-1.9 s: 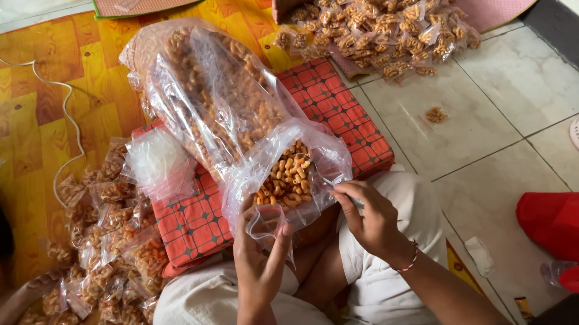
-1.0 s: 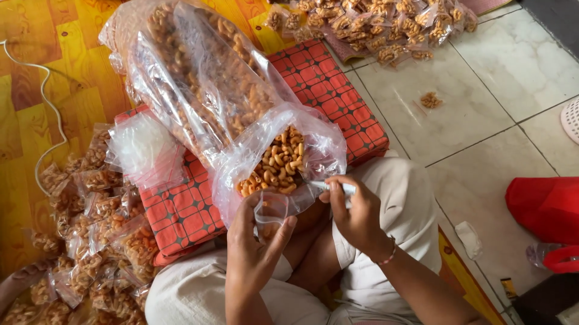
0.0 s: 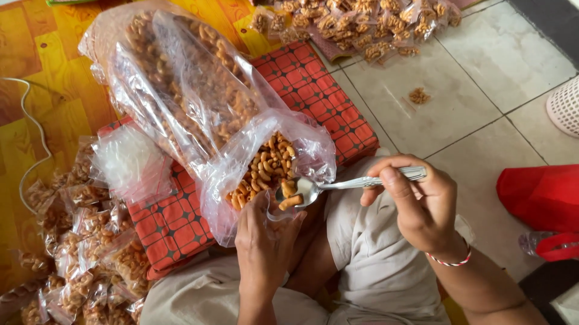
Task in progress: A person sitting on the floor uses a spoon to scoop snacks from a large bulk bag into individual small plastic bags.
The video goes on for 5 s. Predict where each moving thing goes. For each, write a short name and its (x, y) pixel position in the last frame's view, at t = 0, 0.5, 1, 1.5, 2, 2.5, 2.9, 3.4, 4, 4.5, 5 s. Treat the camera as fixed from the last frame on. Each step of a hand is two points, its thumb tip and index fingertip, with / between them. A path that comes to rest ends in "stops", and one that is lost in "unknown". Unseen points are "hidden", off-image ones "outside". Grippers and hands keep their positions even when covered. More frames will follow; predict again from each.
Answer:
metal spoon: (353, 183) (295, 242) (357, 213) (310, 200) (341, 186) (332, 214) (339, 226) (311, 205) (314, 197) (352, 183) (316, 235)
small clear zip bag: (280, 209) (286, 219) (266, 219) (239, 225) (260, 211) (290, 211) (283, 211) (238, 230) (232, 229) (269, 209) (289, 214)
left hand: (300, 217)/(268, 193) (302, 221)/(275, 197) (283, 223)/(259, 199) (261, 232)/(236, 199) (278, 217)/(249, 191) (308, 218)/(275, 188) (303, 220)/(268, 189) (258, 240)/(240, 201) (251, 239)/(229, 198) (287, 218)/(248, 191) (310, 220)/(274, 188)
right hand: (387, 176)/(373, 175) (300, 267)/(302, 262) (385, 229)/(389, 213) (322, 204)/(322, 197) (374, 185)/(364, 180) (357, 215)/(349, 212) (378, 247)/(372, 238) (316, 211)/(323, 201) (334, 203)/(331, 195) (393, 186)/(388, 176) (333, 251)/(327, 244)

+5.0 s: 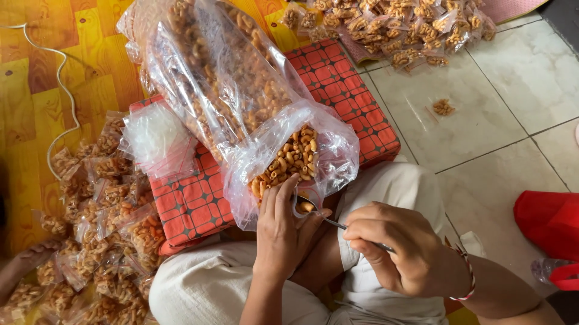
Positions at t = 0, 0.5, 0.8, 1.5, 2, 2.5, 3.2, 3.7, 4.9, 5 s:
metal spoon: (337, 224) (358, 220) (357, 202) (330, 194) (359, 186) (359, 234) (329, 193) (346, 188) (356, 166) (357, 164)
small clear zip bag: (307, 203) (308, 208) (241, 240) (232, 259) (287, 226) (312, 205) (239, 246) (282, 218) (291, 209) (287, 210)
left hand: (327, 212)/(295, 176) (337, 223)/(305, 181) (268, 252)/(238, 205) (259, 289)/(228, 220) (316, 241)/(282, 197) (336, 215)/(300, 181) (263, 252)/(234, 218) (313, 229)/(276, 189) (317, 210)/(282, 175) (311, 209)/(277, 175)
right hand: (352, 241)/(348, 233) (382, 236)/(381, 225) (374, 208)/(379, 195) (350, 199)/(347, 193) (395, 189)/(388, 181) (391, 274)/(385, 258) (351, 200)/(348, 193) (378, 194)/(372, 186) (387, 144)/(378, 148) (392, 139)/(382, 145)

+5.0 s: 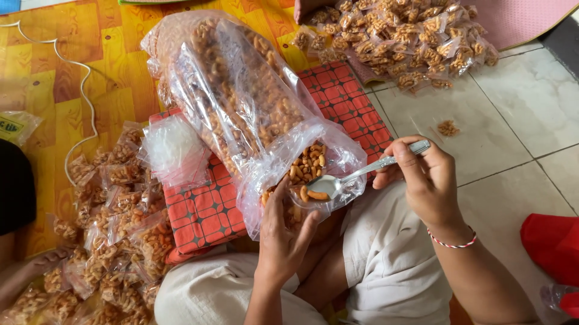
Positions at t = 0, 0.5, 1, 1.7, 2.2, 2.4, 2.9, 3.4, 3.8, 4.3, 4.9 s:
metal spoon: (364, 171) (347, 199) (326, 211) stops
small clear zip bag: (295, 213) (294, 208) (300, 203) (302, 193) (305, 192) (305, 190) (302, 189) (299, 186) (304, 188) (307, 188) (304, 193)
left hand: (318, 213)/(287, 179) (301, 221)/(277, 192) (313, 212)/(294, 183) (294, 190)/(291, 175) (297, 184)/(299, 181) (295, 185)/(297, 177) (282, 180)/(285, 185) (287, 186)/(288, 186) (294, 186)/(295, 182) (303, 189)/(298, 183) (307, 197)/(303, 189)
right hand: (398, 148)/(388, 154) (370, 195)/(371, 194) (348, 232)/(349, 195) (313, 181)/(310, 176) (312, 174)/(313, 177) (311, 175)/(308, 176) (315, 208)/(318, 191) (307, 211)/(295, 161) (308, 196)/(301, 178) (315, 182)/(312, 179) (311, 191)/(313, 187)

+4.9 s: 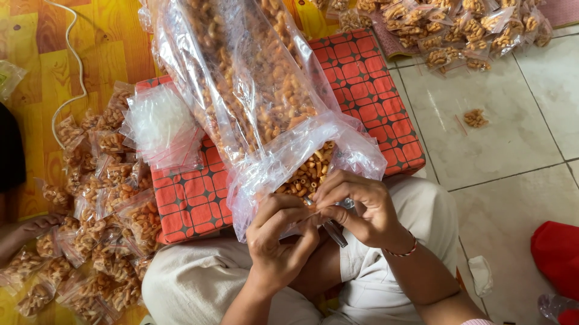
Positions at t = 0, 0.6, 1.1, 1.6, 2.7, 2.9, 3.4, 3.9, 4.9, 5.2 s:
metal spoon: (332, 232) (332, 232) (332, 232) (332, 232) (332, 232) (332, 232) (332, 232) (329, 229) (366, 208) (366, 203)
small clear zip bag: (312, 218) (324, 240) (90, 203) hidden hidden hidden hidden hidden hidden hidden
small clear zip bag: hidden hidden hidden hidden (347, 273) (349, 284) (351, 290) (224, 293) (297, 248) (297, 244)
left hand: (316, 222)/(312, 214) (309, 262)/(305, 260) (78, 221)/(5, 224) (156, 156)/(158, 171) (346, 287)/(352, 277) (345, 292)/(340, 295) (354, 299)/(350, 254) (265, 304)/(245, 242) (321, 259)/(296, 230) (316, 257)/(295, 228)
right hand: (321, 214)/(324, 211) (348, 237)/(351, 234) (359, 214)/(359, 209) (338, 217)/(335, 216) (346, 286)/(350, 281) (359, 287)/(367, 285) (351, 305)/(362, 283) (330, 260)/(332, 227) (386, 217)/(383, 206) (392, 212)/(387, 201)

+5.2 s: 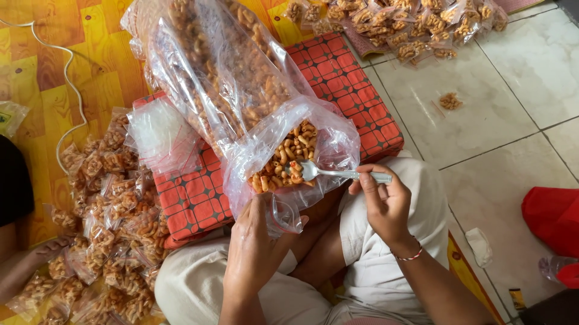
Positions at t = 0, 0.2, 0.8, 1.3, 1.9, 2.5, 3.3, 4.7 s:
metal spoon: (338, 173) (343, 173) (350, 187) (322, 225) (354, 224) (333, 200) (369, 187) (331, 188)
small clear zip bag: (281, 215) (282, 213) (294, 199) (291, 199) (302, 207) (252, 231) (298, 202) (251, 233)
left hand: (300, 225)/(278, 202) (298, 224)/(273, 197) (307, 202)/(280, 184) (316, 206)/(281, 187) (313, 215)/(289, 189) (281, 237)/(264, 201) (303, 217)/(283, 183) (280, 229)/(259, 209)
right hand: (363, 179)/(359, 171) (372, 173)/(366, 168) (377, 188)/(371, 181) (346, 251)/(329, 242) (385, 260)/(384, 240) (338, 209)/(343, 203) (406, 195)/(401, 187) (347, 194)/(346, 188)

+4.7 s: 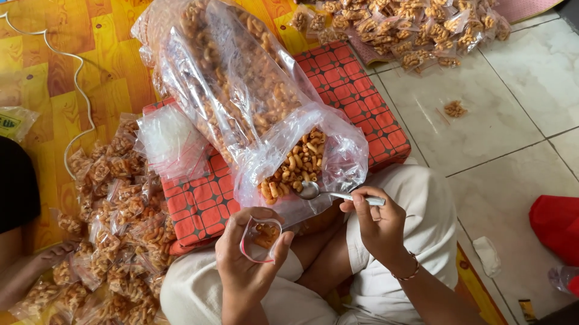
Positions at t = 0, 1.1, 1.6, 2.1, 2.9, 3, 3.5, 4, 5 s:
metal spoon: (338, 195) (392, 189) (329, 234) (380, 211) (347, 195) (355, 194) (373, 210) (364, 216) (388, 207)
small clear zip bag: (261, 239) (315, 204) (323, 213) (294, 222) (279, 236) (285, 229) (318, 206) (275, 237) (309, 210)
left hand: (290, 235)/(269, 215) (325, 211)/(303, 186) (341, 216)/(315, 195) (318, 220)/(300, 198) (309, 237)/(289, 206) (312, 229)/(293, 200) (333, 214)/(306, 189) (304, 232)/(291, 215) (320, 213)/(300, 191)
right hand: (355, 200)/(355, 195) (438, 191)/(430, 182) (346, 244)/(339, 235) (396, 223)/(403, 210) (372, 201)/(368, 193) (381, 202)/(378, 192) (399, 218)/(393, 211) (376, 226)/(381, 213) (431, 218)/(427, 204)

